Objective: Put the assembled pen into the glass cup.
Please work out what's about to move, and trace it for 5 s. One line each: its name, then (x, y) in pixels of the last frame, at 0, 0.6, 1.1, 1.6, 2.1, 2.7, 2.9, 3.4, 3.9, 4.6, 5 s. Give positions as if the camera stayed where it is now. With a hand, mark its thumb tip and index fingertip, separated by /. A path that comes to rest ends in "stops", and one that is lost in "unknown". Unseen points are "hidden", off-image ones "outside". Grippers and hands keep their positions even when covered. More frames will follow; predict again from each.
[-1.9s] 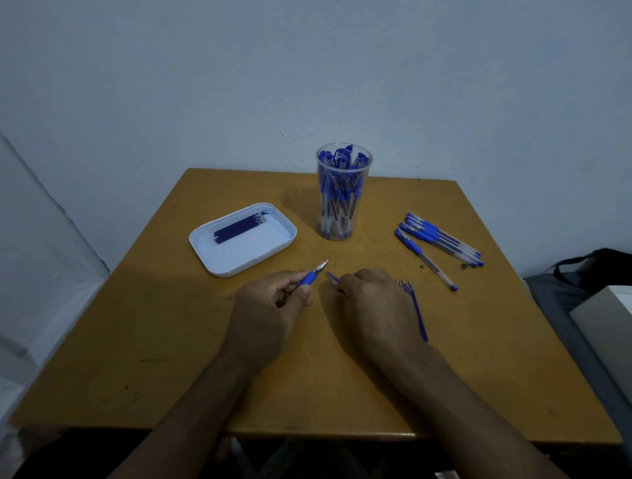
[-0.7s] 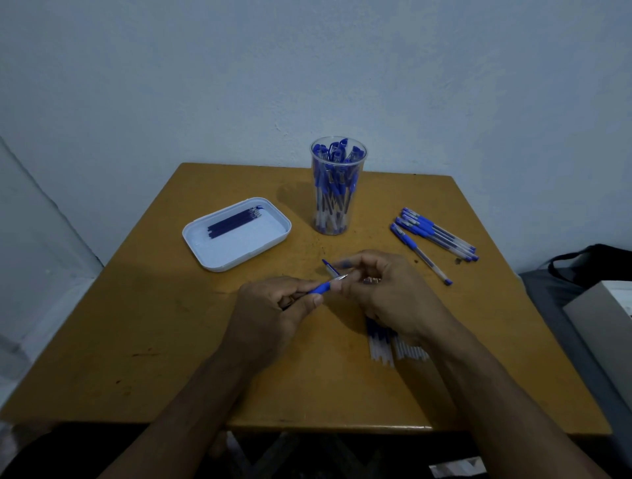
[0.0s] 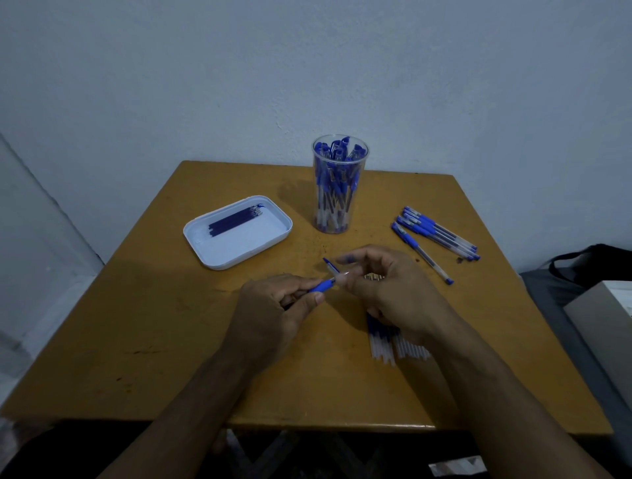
clear pen with blue grip: (317, 289) (312, 282) (305, 273) (310, 275) (313, 280) stops
small metal pen tip cone: (342, 277) (353, 257) (336, 278) (322, 298) stops
blue ink refill: hidden (337, 266) (326, 254) (331, 258) (356, 249) (364, 308) (356, 314) (371, 303) (378, 308) stops
left hand: (320, 294)/(322, 275) (314, 289)/(317, 271) (307, 280)/(308, 263) (313, 283)/(316, 264) (317, 286)/(319, 270) (313, 287)/(315, 270) stops
right hand: (342, 274)/(339, 267) (356, 253)/(353, 256) (316, 291)/(317, 286) (332, 262)/(325, 258) (381, 229)/(372, 233) (361, 281)/(356, 275) (351, 285)/(355, 263) (377, 280)/(371, 274) (380, 287)/(375, 283) stops

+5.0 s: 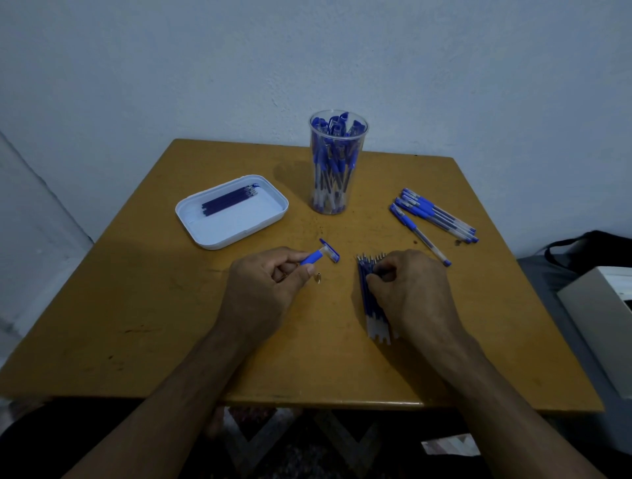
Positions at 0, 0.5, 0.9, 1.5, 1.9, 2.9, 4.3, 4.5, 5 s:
clear pen with blue grip: (309, 260) (219, 215) (127, 203) (123, 197) (152, 196) (311, 249) (295, 233) (305, 243) (318, 256)
small metal pen tip cone: (318, 278) (318, 278) (318, 278) (318, 278) (318, 278) (318, 278) hidden hidden (351, 232)
blue ink refill: hidden hidden hidden (212, 206) (206, 203) (384, 203) (305, 214) (318, 228) (338, 241)
left hand: (309, 266)/(309, 250) (219, 218)/(217, 210) (126, 204)/(128, 204) (127, 198)/(123, 195) (153, 200)/(155, 196) (312, 255)/(316, 246) (290, 240)/(292, 235) (302, 250)/(306, 240) (316, 263)/(322, 249)
right hand: (373, 269)/(373, 264) (285, 222)/(284, 214) (226, 206)/(217, 208) (219, 208)/(214, 209) (226, 199)/(211, 199) (367, 213)/(356, 216) (314, 275)/(310, 268) (328, 255)/(320, 253) (357, 231)/(350, 229)

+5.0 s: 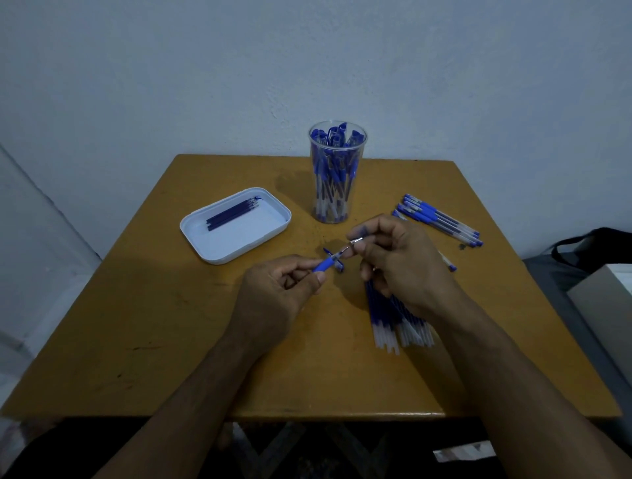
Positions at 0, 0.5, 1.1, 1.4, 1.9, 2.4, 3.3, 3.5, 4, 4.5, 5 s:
clear pen with blue grip: (322, 267) (324, 270) (325, 272) (325, 272) (326, 272) (326, 273) (295, 244) (299, 246) (326, 261) stops
blue and clear pen cap: (336, 262) (336, 262) (336, 262) (336, 262) (336, 262) (336, 262) (324, 255) (332, 249) (366, 229) (356, 241) (353, 244)
small metal pen tip cone: (354, 241) (350, 252) (343, 261) (342, 263) (343, 262) (329, 248) (307, 225) (313, 226) (345, 246) hidden hidden
left hand: (321, 274)/(326, 260) (323, 278)/(328, 262) (322, 279)/(327, 262) (323, 281)/(326, 264) (324, 282)/(328, 265) (323, 282)/(327, 266) (294, 252)/(294, 240) (300, 255)/(301, 240) (321, 272)/(324, 248) (323, 272)/(325, 249) (322, 271)/(322, 253)
right hand: (360, 240)/(353, 239) (358, 249)/(350, 249) (344, 245)/(353, 274) (343, 251)/(347, 270) (341, 246)/(345, 270) (343, 258)/(341, 259) (334, 262)/(335, 253) (336, 247)/(334, 241) (367, 231)/(369, 219) (354, 244)/(357, 232) (348, 246)/(352, 234)

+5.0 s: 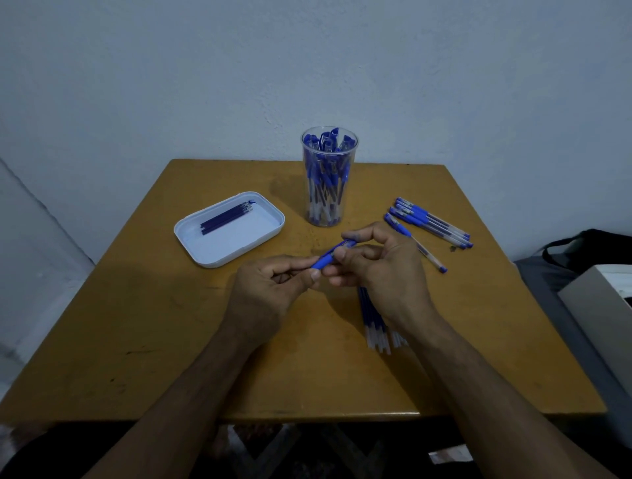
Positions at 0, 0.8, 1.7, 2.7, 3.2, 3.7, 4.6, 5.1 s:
clear pen with blue grip: (320, 264) (355, 175) (328, 156) hidden hidden hidden hidden hidden
blue and clear pen cap: (343, 246) (392, 139) (330, 117) hidden hidden hidden hidden hidden
clear pen with blue grip: (416, 243) hidden hidden (414, 234) (388, 203) (311, 284) (317, 273) (317, 271)
blue and clear pen cap: (391, 220) (391, 220) (391, 220) (394, 220) (370, 196) (335, 242) (336, 257) (339, 256)
left hand: (315, 274)/(315, 256) (326, 265)/(322, 232) (327, 260)/(324, 238) (328, 259)/(324, 237) (327, 257)/(325, 232) (314, 260)/(321, 272) (318, 276)/(322, 282) (315, 275)/(321, 280)
right hand: (340, 249)/(344, 237) (383, 148)/(394, 121) (332, 122)/(328, 113) (407, 229)/(408, 233) (381, 209)/(376, 211) (322, 252)/(336, 243) (332, 261)/(331, 262) (336, 258)/(336, 260)

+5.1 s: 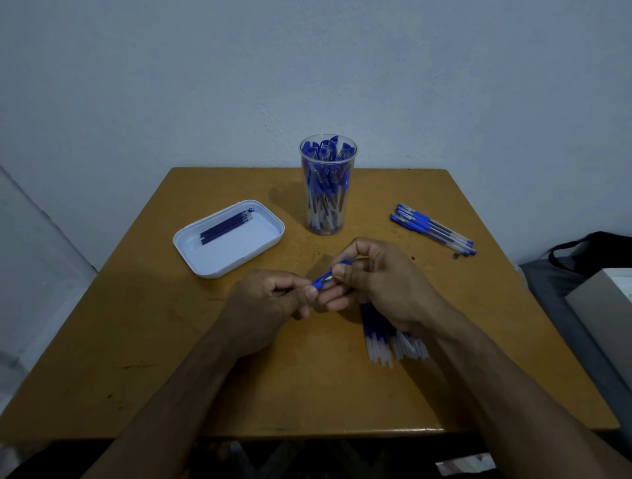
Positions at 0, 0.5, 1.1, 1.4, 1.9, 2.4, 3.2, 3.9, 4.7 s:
clear pen with blue grip: (315, 285) (281, 258) (296, 265) (310, 282) (315, 288) (315, 288) (290, 261) (295, 263) (310, 278)
blue and clear pen cap: (337, 271) (330, 280) (315, 277) (317, 285) stops
small metal pen tip cone: hidden (291, 241) (311, 247) (330, 269) (336, 276) (333, 277) (341, 263) (331, 283) (322, 304)
blue ink refill: hidden hidden hidden hidden hidden hidden (303, 244) (309, 245) (338, 256)
left hand: (314, 286)/(321, 292) (276, 261)/(283, 257) (292, 271)/(294, 252) (311, 290)/(312, 260) (311, 293)/(317, 274) (313, 294)/(317, 274) (288, 267)/(289, 256) (291, 271)/(293, 258) (308, 288)/(312, 266)
right hand: (336, 268)/(335, 270) (333, 271)/(321, 262) (329, 278)/(319, 268) (336, 243)/(332, 279) (330, 278)/(327, 268) (327, 264)/(334, 280) (338, 259)/(339, 264) (315, 297)/(320, 285) (358, 237)/(347, 242)

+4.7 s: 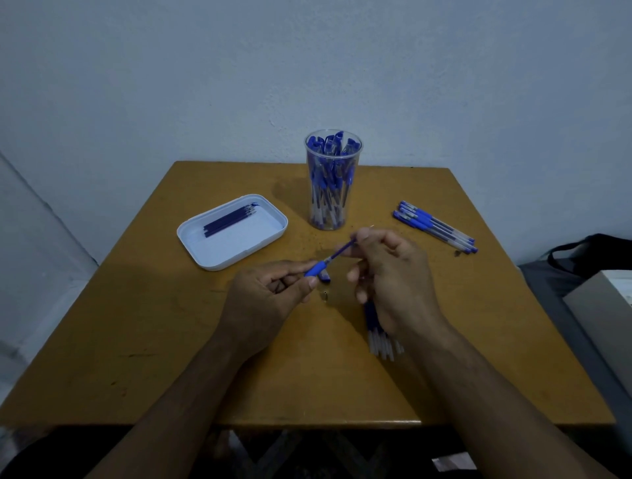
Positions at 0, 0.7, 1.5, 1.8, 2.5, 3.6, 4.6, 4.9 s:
clear pen with blue grip: (314, 271) (315, 271) (315, 271) (315, 271) (314, 270) (119, 219) (219, 221) (287, 246)
blue ink refill: (342, 250) (386, 266) (386, 303) (385, 304) (385, 303) hidden hidden hidden
blue ink refill: hidden hidden hidden hidden hidden (213, 230) (271, 254) (336, 230)
left hand: (312, 280)/(316, 259) (311, 279)/(315, 261) (312, 278)/(315, 261) (312, 279)/(315, 261) (311, 278)/(315, 260) (118, 222)/(120, 215) (215, 230)/(214, 220) (283, 254)/(285, 239)
right hand: (362, 231)/(352, 237) (385, 267)/(386, 262) (382, 280)/(379, 279) (381, 282)/(379, 281) (381, 278)/(379, 277) (227, 224)/(216, 227) (272, 234)/(251, 236) (323, 242)/(317, 244)

